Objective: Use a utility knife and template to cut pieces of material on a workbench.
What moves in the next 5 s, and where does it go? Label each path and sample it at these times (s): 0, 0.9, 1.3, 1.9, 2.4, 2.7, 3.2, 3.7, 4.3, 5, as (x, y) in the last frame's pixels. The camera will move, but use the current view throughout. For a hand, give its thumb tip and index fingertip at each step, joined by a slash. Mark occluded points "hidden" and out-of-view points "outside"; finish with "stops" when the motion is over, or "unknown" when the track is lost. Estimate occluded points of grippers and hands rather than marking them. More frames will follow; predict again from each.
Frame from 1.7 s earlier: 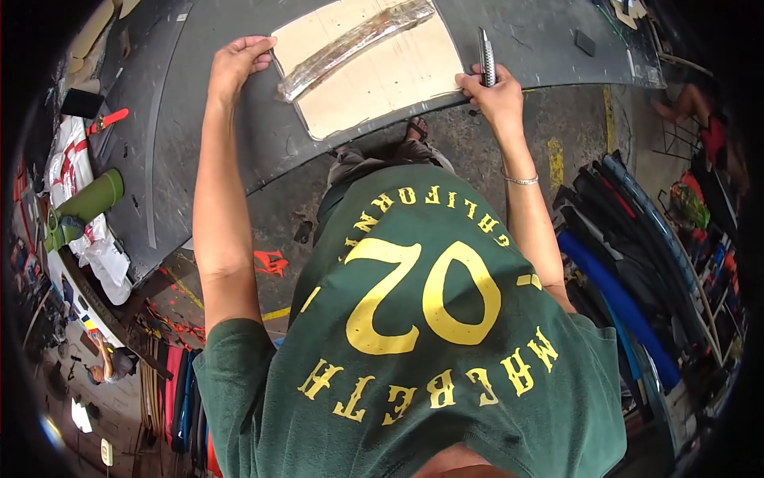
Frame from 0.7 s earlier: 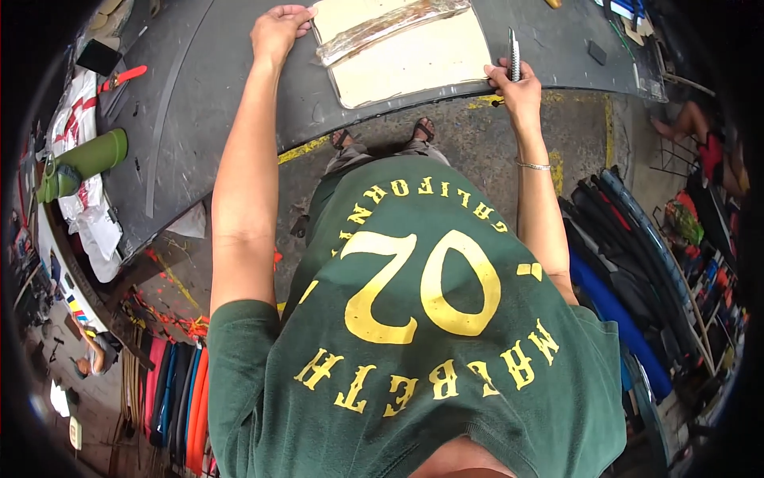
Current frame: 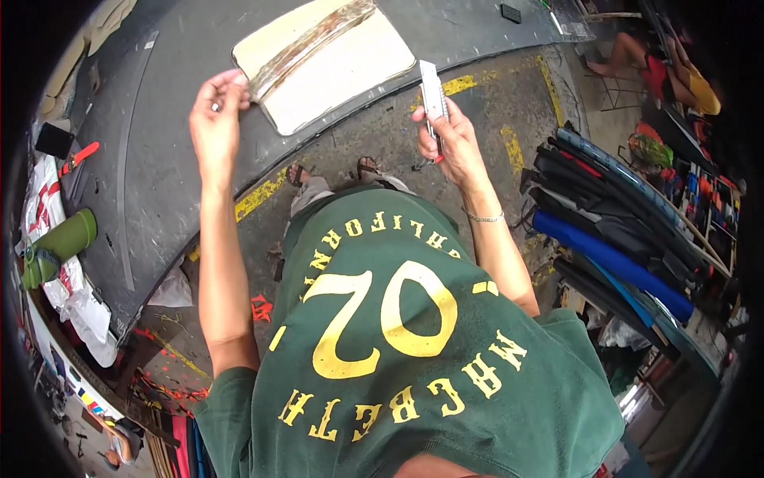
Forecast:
tan cardboard template with gray sheet backing: (323, 61) (301, 68) (307, 70) (316, 76) (316, 79) (317, 81) (313, 85) (310, 85) (296, 68) (365, 52)
silver utility knife: (432, 103) (354, 109) (341, 103) (336, 103) (334, 104) (332, 105) (328, 108) (325, 109) (334, 112) (383, 119)
left hand: (244, 78)/(242, 73) (303, 87)/(294, 81) (302, 94)/(292, 90) (306, 98)/(294, 92) (306, 98)/(293, 95) (305, 99)/(292, 96) (300, 102)/(289, 98) (300, 102)/(288, 100) (309, 99)/(305, 79) (382, 100)/(383, 81)
right hand: (436, 111)/(426, 96) (357, 116)/(354, 106) (344, 109)/(354, 102) (340, 110)/(353, 103) (339, 110)/(352, 104) (337, 112)/(350, 104) (333, 113)/(346, 106) (332, 115)/(346, 109) (344, 119)/(354, 111) (378, 128)/(386, 132)

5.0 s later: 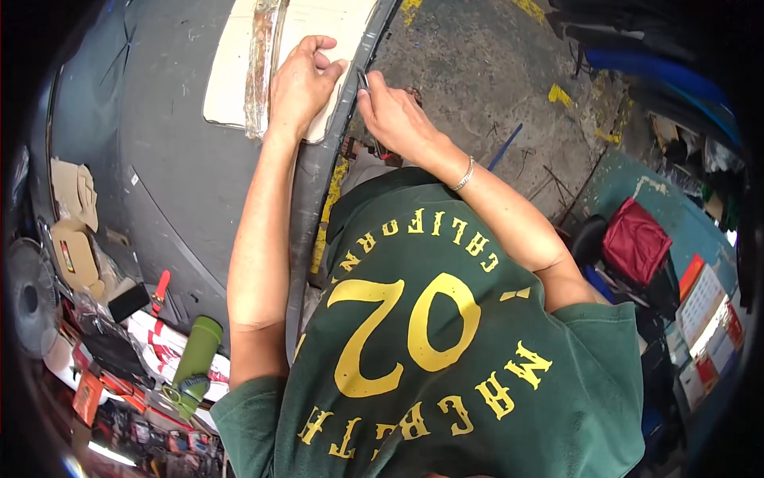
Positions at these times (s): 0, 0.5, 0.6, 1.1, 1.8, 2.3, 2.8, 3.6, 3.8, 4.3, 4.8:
tan cardboard template with gray sheet backing: (284, 50) (300, 47) (301, 47) (300, 48) (298, 52) (298, 47) (300, 47) (285, 52) (279, 56) (290, 73) (288, 68)
tape-wrapped metal weight bar: (260, 62) (260, 62) (260, 62) (260, 62) (260, 62) (260, 62) (260, 62) (260, 62) (260, 62) (260, 62) (247, 69)
silver utility knife: (364, 81) (377, 75) (376, 75) (375, 74) (374, 72) (375, 68) (522, 108) (536, 102) (521, 84) (402, 84) (386, 106)
left hand: (348, 65)/(334, 47) (367, 61)/(348, 39) (367, 61)/(348, 39) (367, 60)/(347, 39) (365, 63)/(347, 42) (368, 61)/(346, 38) (363, 68)/(340, 45) (341, 86)/(316, 82) (353, 87)/(321, 82) (225, 15)/(218, 18) (245, 7)/(239, 14)
right hand: (366, 94)/(377, 90) (377, 89)/(390, 85) (377, 90)/(390, 86) (378, 89)/(390, 85) (381, 90)/(392, 87) (383, 86)/(394, 80) (517, 83)/(522, 89) (525, 92)/(524, 83) (515, 84)/(511, 79) (377, 71)/(366, 89) (373, 88)/(362, 89)

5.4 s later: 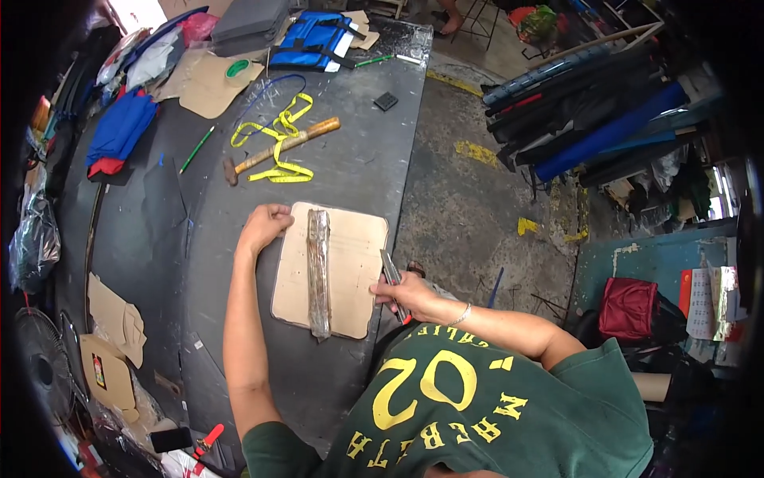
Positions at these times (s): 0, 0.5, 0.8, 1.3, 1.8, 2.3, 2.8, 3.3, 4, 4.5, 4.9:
tan cardboard template with gray sheet backing: (331, 270) (326, 270) (320, 279) (320, 311) (329, 307) (326, 290) (318, 300) (321, 307) (330, 310) (334, 296) (341, 297)
tape-wrapped metal weight bar: (319, 272) (316, 277) (317, 292) (324, 311) (331, 318) (329, 307) (323, 303) (318, 298) (324, 358) stops
silver utility knife: (395, 287) (390, 264) (337, 222) (342, 222) (346, 223) (368, 212) (364, 230) (356, 243) (373, 238) (360, 300) (360, 301)
left hand: (292, 218)/(290, 213) (279, 226)/(277, 224) (266, 297)/(265, 298) (348, 357)/(343, 370) (343, 364)/(329, 371) (339, 345)/(325, 352) (330, 355)/(318, 361) (327, 361)/(313, 368) (328, 355)/(316, 362) (345, 309)/(338, 311) (344, 311)/(340, 312)
right hand: (375, 288)/(383, 287) (376, 277)/(386, 274) (347, 241)/(353, 230) (273, 285)/(261, 291) (351, 240)/(352, 224) (364, 226)/(364, 214) (361, 251)/(359, 230) (351, 257)/(351, 239) (358, 236)/(354, 225) (367, 300)/(367, 293) (367, 301)/(368, 295)

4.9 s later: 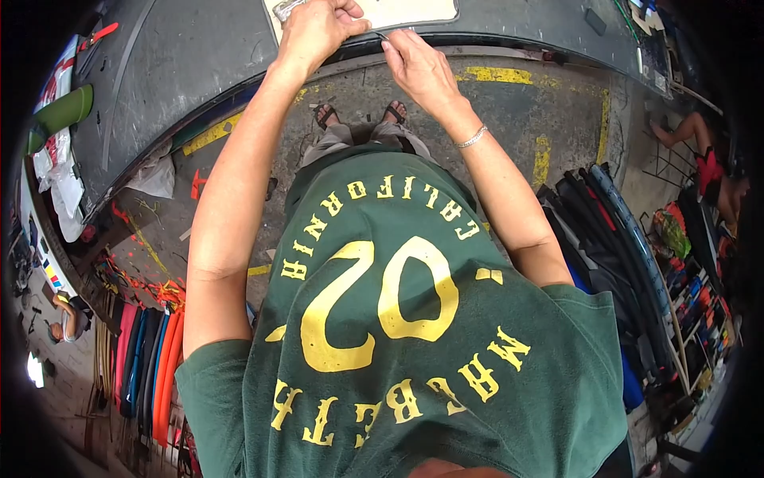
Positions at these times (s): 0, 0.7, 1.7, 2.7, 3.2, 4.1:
tan cardboard template with gray sheet backing: (382, 11) (379, 15) (378, 15) outside (436, 5) (450, 16)
silver utility knife: (384, 38) hidden (378, 39) (379, 42) (444, 69) (454, 75)
left hand: (362, 21)/(356, 20) (354, 21)/(349, 21) (355, 24)/(348, 22) (366, 28)/(360, 13) (421, 54)/(442, 50) (435, 70)/(465, 69)

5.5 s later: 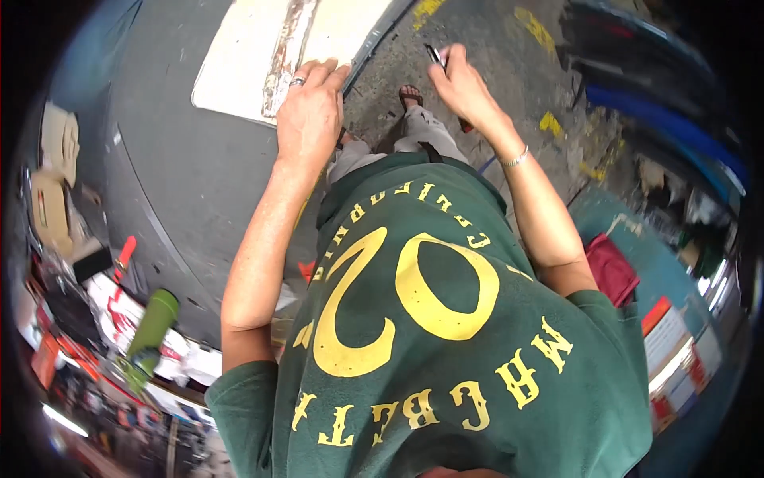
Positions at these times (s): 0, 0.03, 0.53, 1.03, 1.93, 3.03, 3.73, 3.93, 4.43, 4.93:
tan cardboard template with gray sheet backing: (290, 50) (287, 51) (261, 110) (262, 116) (248, 116) (214, 103) (252, 101) (254, 97) (229, 97) outside
tape-wrapped metal weight bar: (290, 50) (290, 50) (290, 50) (290, 50) (290, 50) (232, 71) (245, 75) (208, 81) (130, 154) (135, 166)
silver utility knife: (439, 65) (433, 61) (294, 117) (284, 120) (282, 122) outside outside stops
left hand: (335, 91)/(342, 72) (334, 89)/(341, 72) (276, 114)/(266, 113) (266, 122)/(255, 124) (270, 121)/(258, 120) (258, 100)/(218, 97) (264, 112)/(237, 107) (237, 111)/(219, 109) (156, 158)/(136, 168) outside/(214, 11)
right hand: (429, 60)/(440, 59) (428, 62)/(438, 57) (319, 97)/(317, 84) (308, 98)/(304, 87) (312, 102)/(309, 91) outside (304, 45)/(315, 25) (295, 43)/(311, 25) (277, 44)/(277, 27) outside

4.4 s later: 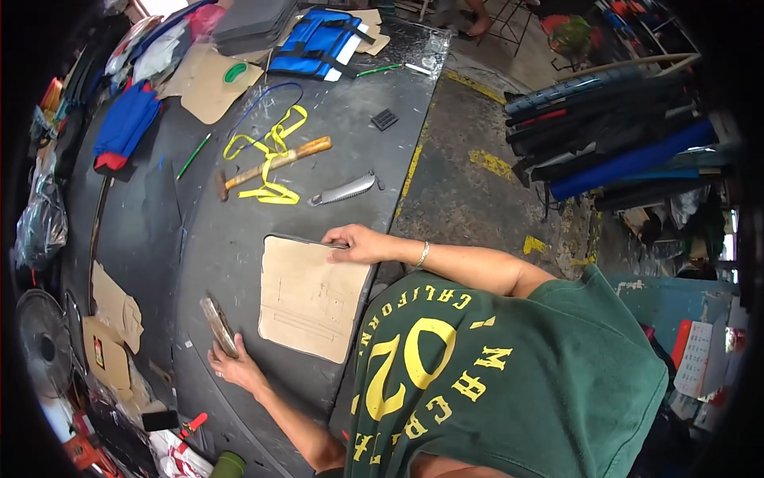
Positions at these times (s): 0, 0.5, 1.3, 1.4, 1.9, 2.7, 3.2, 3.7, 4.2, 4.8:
tan cardboard template with gray sheet backing: (313, 298) (359, 177) (398, 41) (397, 41) (395, 42) (403, 41) stops
small white chalk piece: hidden hidden (434, 65) (434, 65) (434, 65) (434, 65) (434, 65) (434, 65) (434, 65) (417, 56)
left hand: (241, 335)/(221, 339) (320, 231)/(286, 232) (388, 57)/(369, 61) (387, 58)/(368, 62) (387, 54)/(369, 58) (380, 56)/(376, 61) (357, 67)/(354, 68) (376, 72)/(371, 76) (379, 73)/(371, 77) (410, 74)/(400, 75)
right hand: (333, 260)/(328, 246) (393, 142)/(381, 137) (411, 20)/(403, 21) (409, 21)/(401, 21) (416, 23)/(413, 19) (432, 87)/(420, 76) (431, 87)/(424, 81) (427, 87)/(424, 84) (423, 81)/(422, 78) (423, 89)/(420, 86)

